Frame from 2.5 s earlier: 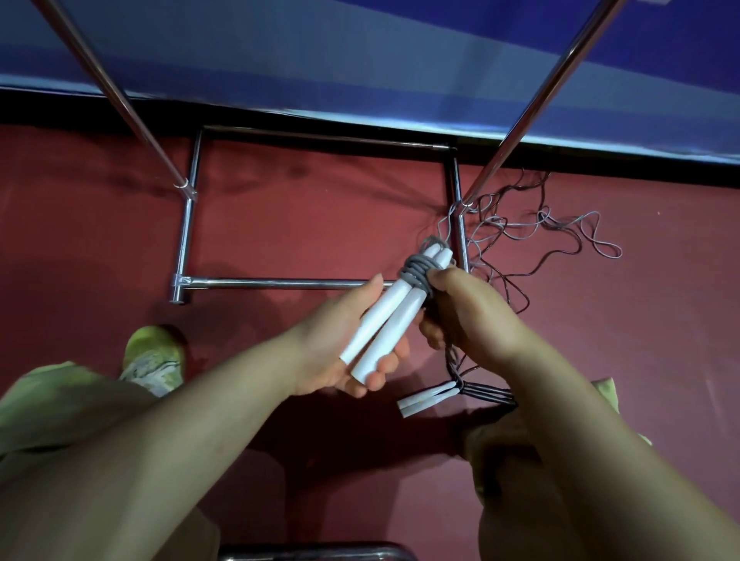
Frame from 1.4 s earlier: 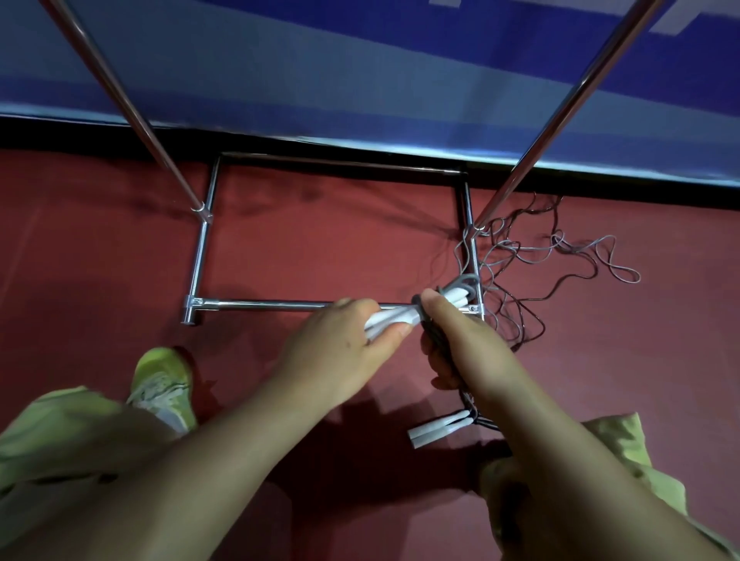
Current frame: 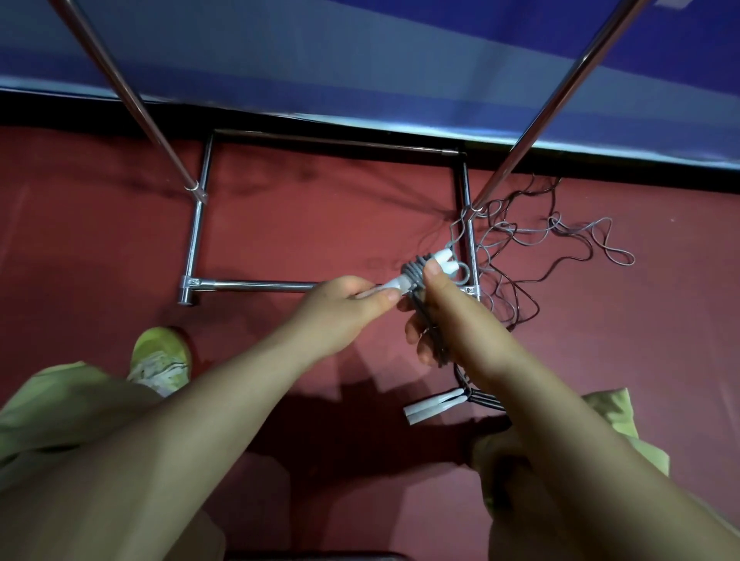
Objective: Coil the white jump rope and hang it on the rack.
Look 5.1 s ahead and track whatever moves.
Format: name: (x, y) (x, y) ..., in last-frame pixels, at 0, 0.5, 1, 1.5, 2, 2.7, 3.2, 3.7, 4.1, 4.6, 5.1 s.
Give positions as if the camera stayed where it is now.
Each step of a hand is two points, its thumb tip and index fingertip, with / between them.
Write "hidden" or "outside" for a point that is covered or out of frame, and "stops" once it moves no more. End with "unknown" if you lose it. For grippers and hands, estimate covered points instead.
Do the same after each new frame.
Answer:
jump rope with white handles and gray cord: (407, 281) (421, 298) (415, 293) (409, 282) (411, 294) (410, 297) (405, 293) (404, 288) (401, 299) stops
left hand: (395, 289)/(385, 304) (429, 302)/(422, 324) (401, 277)/(418, 347) (398, 271)/(397, 324) (418, 319)/(393, 306) (374, 271)/(417, 368) (392, 279)/(382, 343) (391, 294)/(372, 304) (410, 329)/(379, 320) (400, 333)/(360, 301) (396, 267)/(411, 353)
right hand: (418, 255)/(396, 310) (431, 278)/(419, 303) (427, 267)/(425, 302) (427, 263)/(431, 342) (418, 266)/(425, 327) (416, 277)/(407, 321) (422, 279)/(422, 329) (418, 265)/(398, 312) (410, 266)/(407, 310) (403, 270)/(398, 313) (409, 262)/(420, 312)

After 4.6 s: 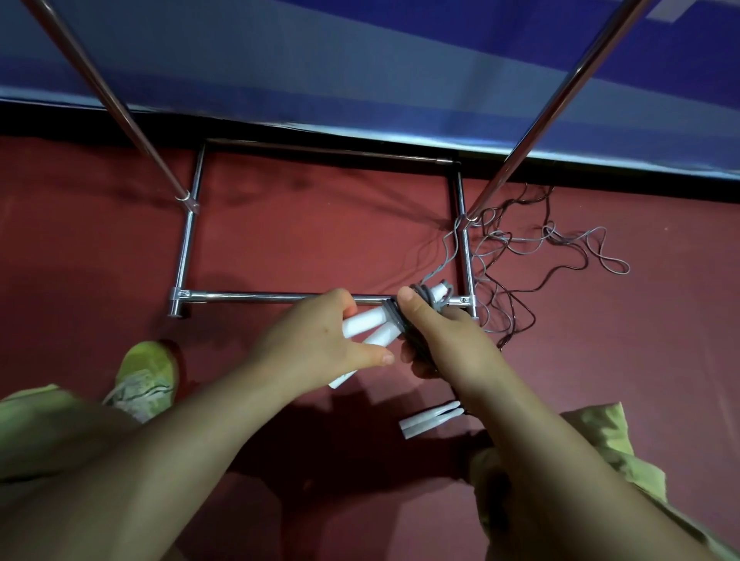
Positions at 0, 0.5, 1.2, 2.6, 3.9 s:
jump rope with white handles and gray cord: (390, 319) (395, 320) (387, 293) (394, 304) (400, 311)
left hand: (393, 352)/(351, 319) (387, 286)/(403, 375) (383, 290)/(375, 324) (366, 276)/(394, 367) (406, 341)/(383, 329)
right hand: (395, 287)/(391, 331) (401, 280)/(413, 331) (420, 263)/(396, 331) (413, 274)/(406, 340) (409, 302)/(401, 336)

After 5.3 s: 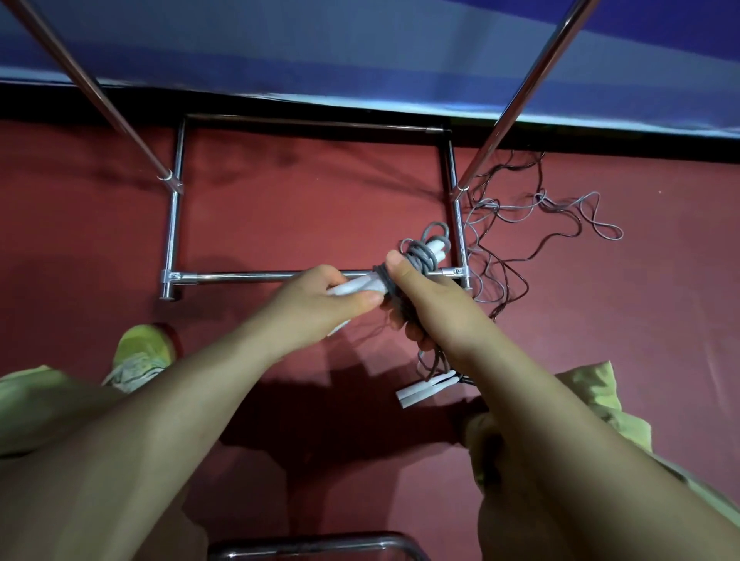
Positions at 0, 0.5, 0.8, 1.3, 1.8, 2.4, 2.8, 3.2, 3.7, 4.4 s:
jump rope with white handles and gray cord: (384, 280) (398, 268) (388, 280) (386, 267) (409, 267) (387, 273) (380, 263) (385, 267) (401, 266) (391, 277)
left hand: (385, 290)/(348, 302) (341, 250)/(414, 344) (361, 264)/(393, 335) (367, 266)/(354, 320) (377, 252)/(404, 322) (360, 265)/(382, 334) (374, 262)/(357, 305) (382, 290)/(342, 280) (360, 255)/(403, 345) (373, 300)/(343, 343)
right hand: (386, 252)/(381, 309) (405, 246)/(423, 287) (399, 256)/(400, 310) (398, 251)/(404, 314) (405, 263)/(419, 292) (398, 269)/(401, 313) (400, 239)/(399, 310) (384, 250)/(389, 312) (400, 252)/(410, 298) (398, 249)/(396, 340)

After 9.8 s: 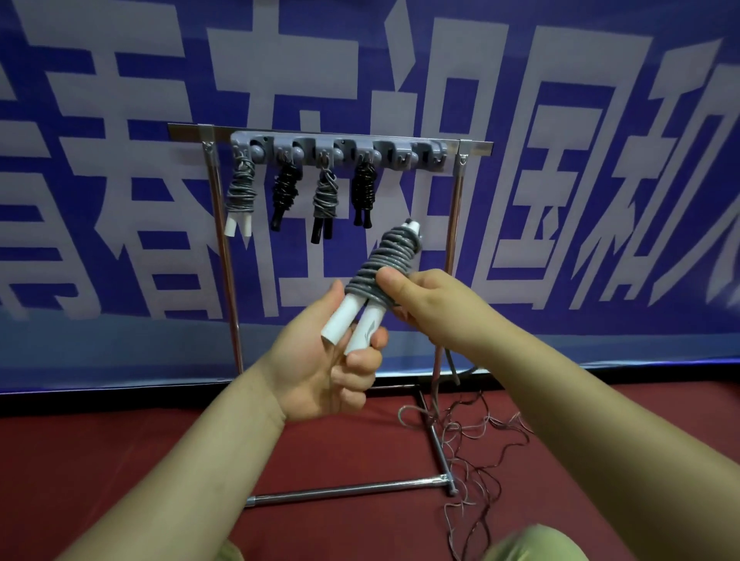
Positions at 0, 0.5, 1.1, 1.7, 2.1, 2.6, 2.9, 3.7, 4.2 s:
jump rope with white handles and gray cord: (377, 280) (384, 280) (382, 306) (373, 309) (367, 309) (372, 317) (377, 320) (358, 338) (368, 331)
left hand: (343, 276)/(383, 346) (356, 279)/(375, 336) (377, 319)/(351, 333) (344, 306)/(395, 378) (337, 303)/(377, 362) (346, 314)/(343, 365) (369, 320)/(354, 365) (325, 329)/(357, 393) (349, 332)/(331, 360)
right hand: (371, 267)/(399, 315) (378, 267)/(376, 330) (373, 284)/(379, 344) (369, 301)/(394, 338) (366, 292)/(379, 354) (365, 305)/(380, 374) (368, 306)/(382, 347) (357, 332)/(385, 374) (370, 313)/(360, 360)

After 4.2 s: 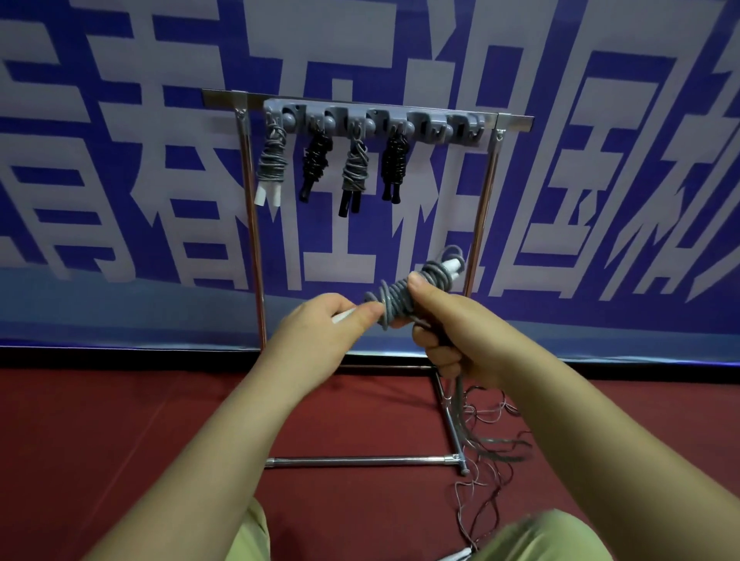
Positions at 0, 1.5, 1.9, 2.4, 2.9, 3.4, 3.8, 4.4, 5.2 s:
jump rope with white handles and gray cord: (399, 298) (402, 321) (401, 335) (407, 340) (409, 337) (401, 343) (376, 341) (377, 338) (381, 371)
left hand: (381, 298)/(360, 326) (392, 332)/(373, 345) (401, 336)/(414, 374) (376, 319)/(424, 388) (402, 344)/(388, 358) (404, 366)/(416, 294) (372, 358)/(381, 313) (395, 360)/(387, 333) (388, 334)/(402, 350)
right hand: (404, 279)/(390, 327) (403, 300)/(392, 345) (407, 327)/(410, 333) (408, 336)/(398, 348) (428, 344)/(408, 345) (445, 350)/(408, 328) (421, 331)/(413, 332) (433, 305)/(419, 303) (432, 297)/(427, 291)

